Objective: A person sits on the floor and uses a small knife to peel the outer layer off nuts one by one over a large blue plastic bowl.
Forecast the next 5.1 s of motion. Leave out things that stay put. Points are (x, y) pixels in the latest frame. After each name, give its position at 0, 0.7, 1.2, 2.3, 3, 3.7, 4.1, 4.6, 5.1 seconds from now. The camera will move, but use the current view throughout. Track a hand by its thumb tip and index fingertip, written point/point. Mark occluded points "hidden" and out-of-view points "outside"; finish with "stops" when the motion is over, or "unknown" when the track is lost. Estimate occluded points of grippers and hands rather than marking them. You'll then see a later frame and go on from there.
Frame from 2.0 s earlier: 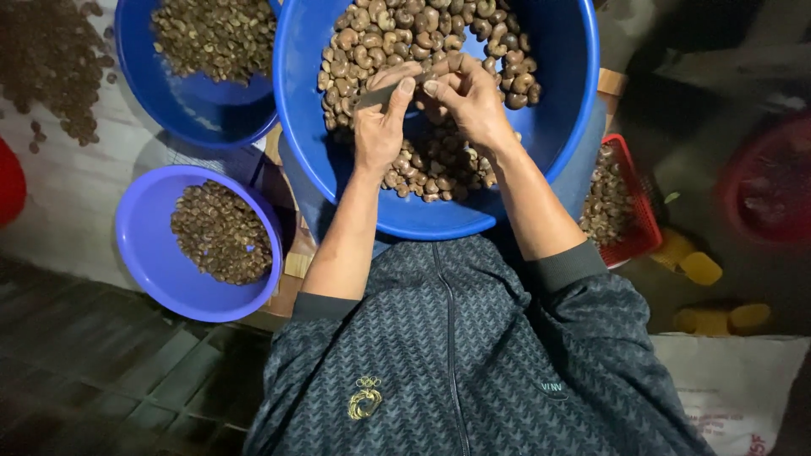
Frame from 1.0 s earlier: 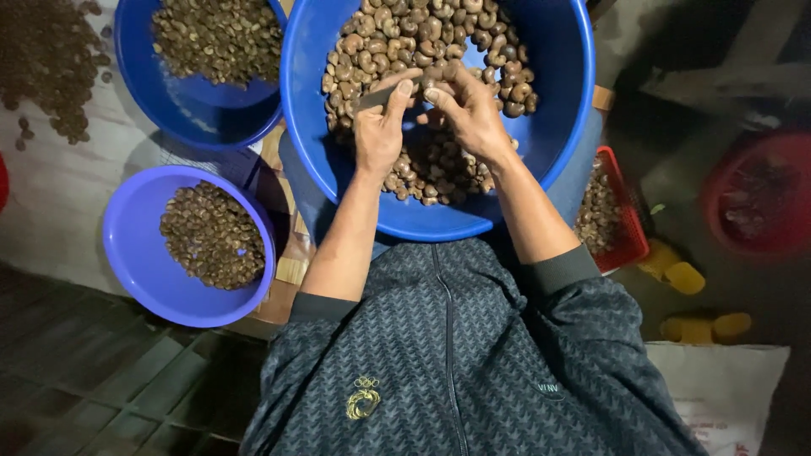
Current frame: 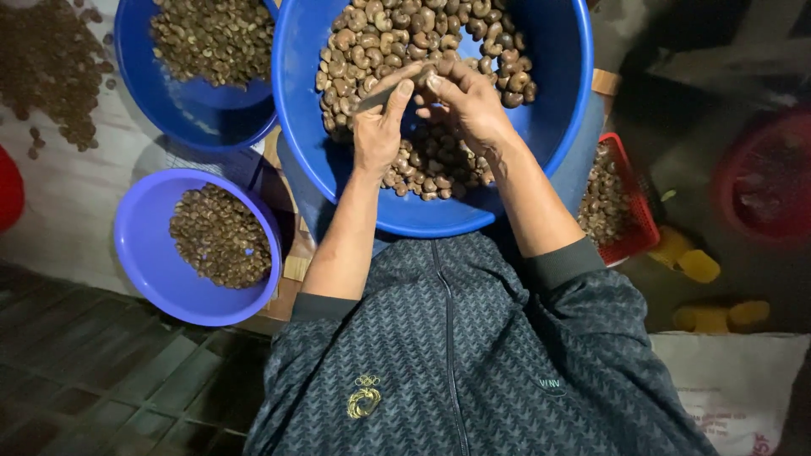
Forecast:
small dark knife: (388, 92) (385, 94) (385, 97) (364, 96) (380, 95) stops
brown cashew nut: (424, 77) (426, 78) (574, 80) hidden hidden hidden hidden hidden hidden
left hand: (409, 88)/(416, 69) (407, 88)/(413, 67) (409, 91)/(414, 75) (387, 86)/(387, 65) (399, 86)/(404, 67) (407, 93)/(415, 77) (408, 93)/(414, 77) (405, 92)/(415, 78) (397, 88)/(406, 71)
right hand: (433, 81)/(423, 71) (431, 84)/(426, 65) (564, 102)/(575, 67) (442, 79)/(435, 62) (434, 77)/(432, 61) (432, 89)/(429, 55) (422, 98)/(427, 64) (419, 98)/(430, 71) (420, 98)/(435, 75)

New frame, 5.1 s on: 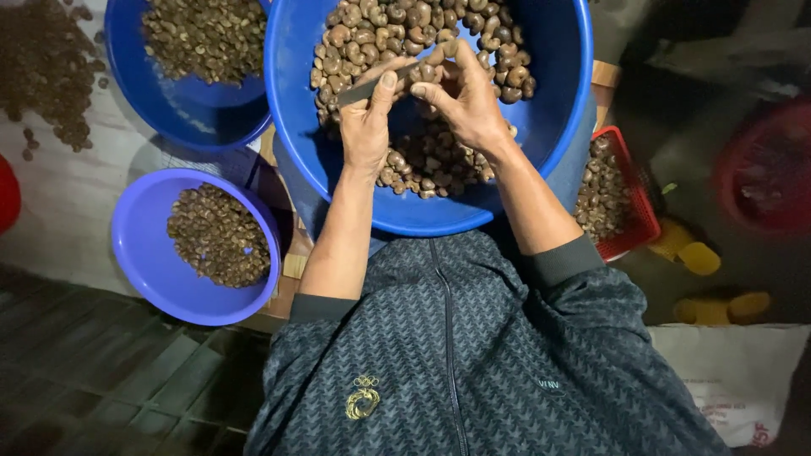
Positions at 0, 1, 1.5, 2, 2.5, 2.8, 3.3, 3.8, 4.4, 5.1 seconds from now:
brown cashew nut: (422, 73) (424, 71) (428, 69) (423, 71) (422, 72) (439, 61) (623, 132) hidden hidden hidden
left hand: (391, 80)/(399, 62) (398, 82)/(407, 62) (405, 86)/(411, 70) (406, 88)/(413, 71) (399, 83)/(403, 65) (393, 79)/(399, 63) (394, 85)/(400, 70) stops
right hand: (414, 90)/(430, 66) (425, 80)/(430, 57) (417, 86)/(422, 44) (415, 89)/(422, 51) (414, 91)/(421, 53) (427, 82)/(436, 44) (611, 132)/(631, 113) (611, 108)/(625, 86) (450, 72)/(451, 66) (426, 84)/(421, 51)

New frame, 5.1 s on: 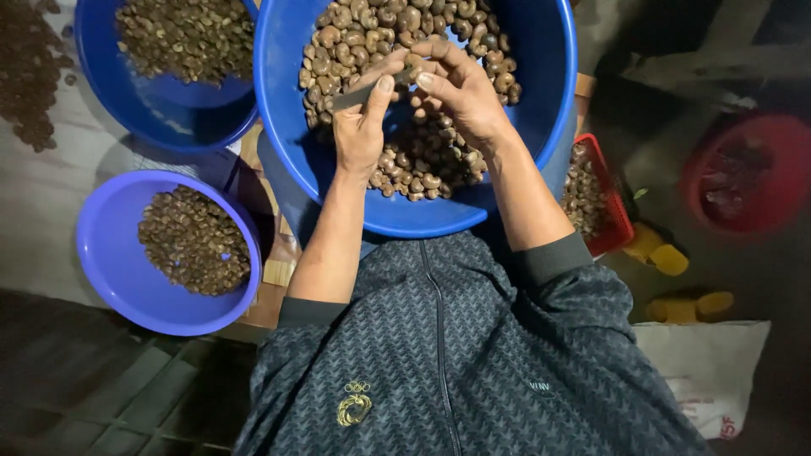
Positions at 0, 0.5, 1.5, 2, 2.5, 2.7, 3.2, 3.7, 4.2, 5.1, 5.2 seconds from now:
brown cashew nut: (416, 68) (415, 73) (413, 77) (410, 79) (418, 76) (419, 74) (419, 78) (480, 66) hidden hidden hidden
right hand: (420, 82)/(416, 49) (423, 82)/(414, 54) (415, 95)/(413, 57) (412, 99)/(410, 66) (413, 87)/(408, 52) (417, 88)/(411, 55) (414, 92)/(408, 54) (478, 78)/(478, 56) (592, 159)/(599, 148) (459, 83)/(471, 69) (452, 86)/(465, 72)

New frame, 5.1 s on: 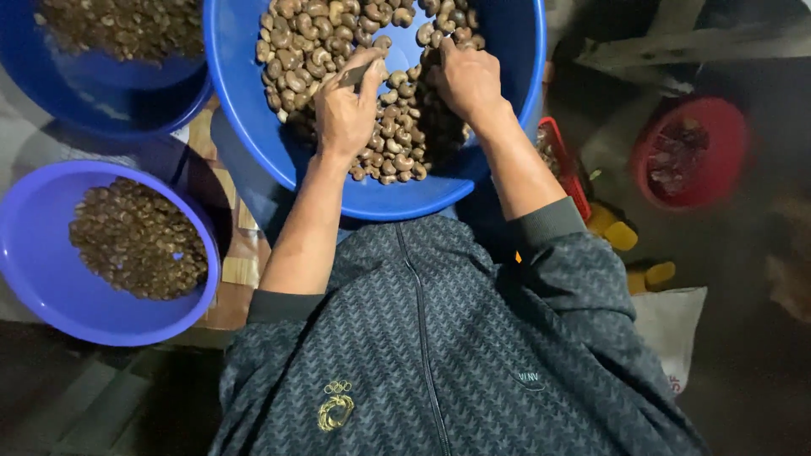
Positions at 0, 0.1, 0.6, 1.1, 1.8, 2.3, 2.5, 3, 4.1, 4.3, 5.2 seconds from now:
small dark knife: (359, 72) (356, 73) (363, 83) (363, 84) (358, 81) (360, 78) (361, 80) (363, 82) (372, 82) (374, 87) hidden
brown cashew nut: hidden hidden (414, 73) (422, 70) (413, 77) (418, 72) (419, 72) (417, 73) (572, 174) hidden hidden
left hand: (377, 69)/(381, 52) (376, 68)/(379, 50) (398, 75)/(407, 57) (399, 81)/(410, 71) (393, 74)/(401, 60) (392, 73)/(400, 60) (395, 74)/(402, 59) (401, 77)/(408, 63) (391, 78)/(391, 66) (396, 85)/(396, 74) (407, 122)/(409, 111)
right hand: (439, 66)/(452, 51) (433, 67)/(446, 54) (411, 85)/(405, 53) (418, 88)/(411, 50) (409, 94)/(413, 54) (410, 87)/(416, 59) (413, 85)/(416, 57) (415, 91)/(417, 52) (558, 170)/(569, 160) (547, 195)/(559, 188) (450, 65)/(447, 35)

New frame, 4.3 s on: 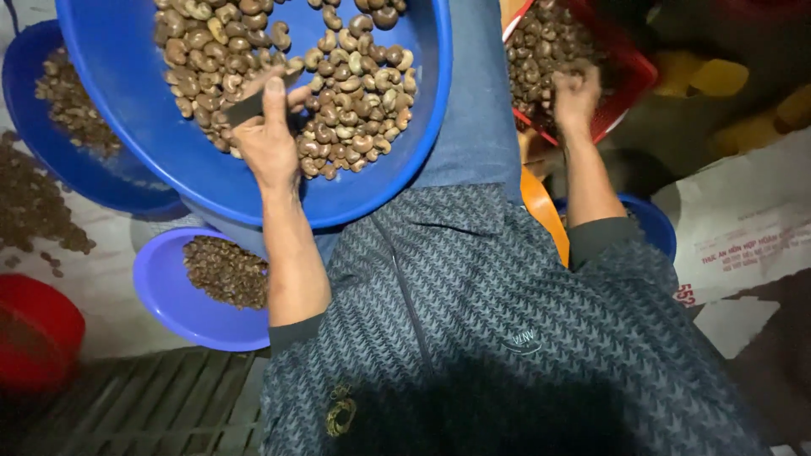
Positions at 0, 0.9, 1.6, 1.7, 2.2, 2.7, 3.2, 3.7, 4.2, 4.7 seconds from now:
small dark knife: (260, 99) hidden (265, 115) (264, 113) (242, 118) (235, 126) (231, 122) stops
brown cashew nut: hidden hidden hidden hidden (275, 40) (262, 61) (265, 68) (267, 76) (272, 74) (265, 73)
left hand: (277, 85)/(277, 69) (318, 109)/(316, 96) (278, 96)/(269, 77) (277, 94)/(268, 75) (254, 96)/(249, 71) (252, 97)/(248, 72) (252, 98)/(247, 77) (241, 99)/(238, 78) (246, 100)/(245, 80) (246, 102)/(246, 81)
right hand: (559, 77)/(570, 61) (338, 14)/outside outside outside (286, 36)/(269, 30) (271, 61)/(255, 45) (280, 81)/(260, 53) (283, 86)/(263, 59) (278, 85)/(264, 61) (275, 75)/(263, 58)

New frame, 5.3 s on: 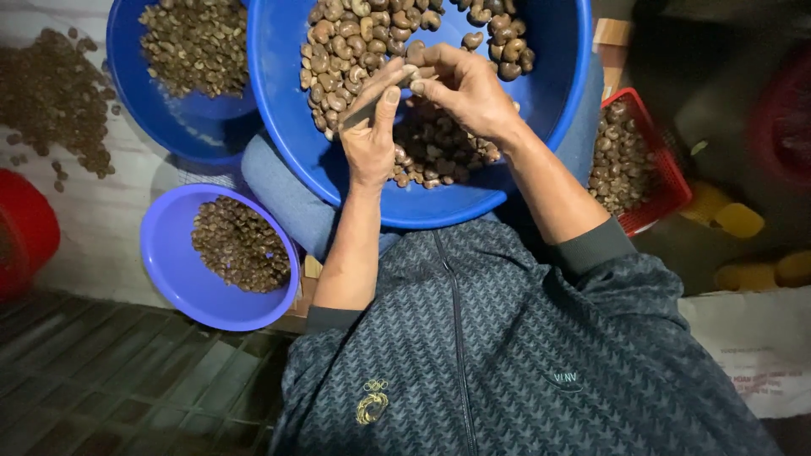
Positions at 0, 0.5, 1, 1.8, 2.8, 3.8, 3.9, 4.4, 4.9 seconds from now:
small dark knife: (373, 105) (364, 102) (347, 101) (361, 100) (372, 106) stops
brown cashew nut: (414, 77) (479, 41) (630, 126) hidden hidden hidden hidden hidden hidden
left hand: (398, 93)/(400, 74) (383, 88)/(388, 71) (355, 90)/(376, 77) (378, 91)/(384, 69) (396, 95)/(403, 77) stops
right hand: (418, 89)/(411, 64) (481, 50)/(484, 30) (630, 122)/(636, 120) (462, 56)/(461, 45) (422, 90)/(414, 60) (418, 98)/(419, 69) stops

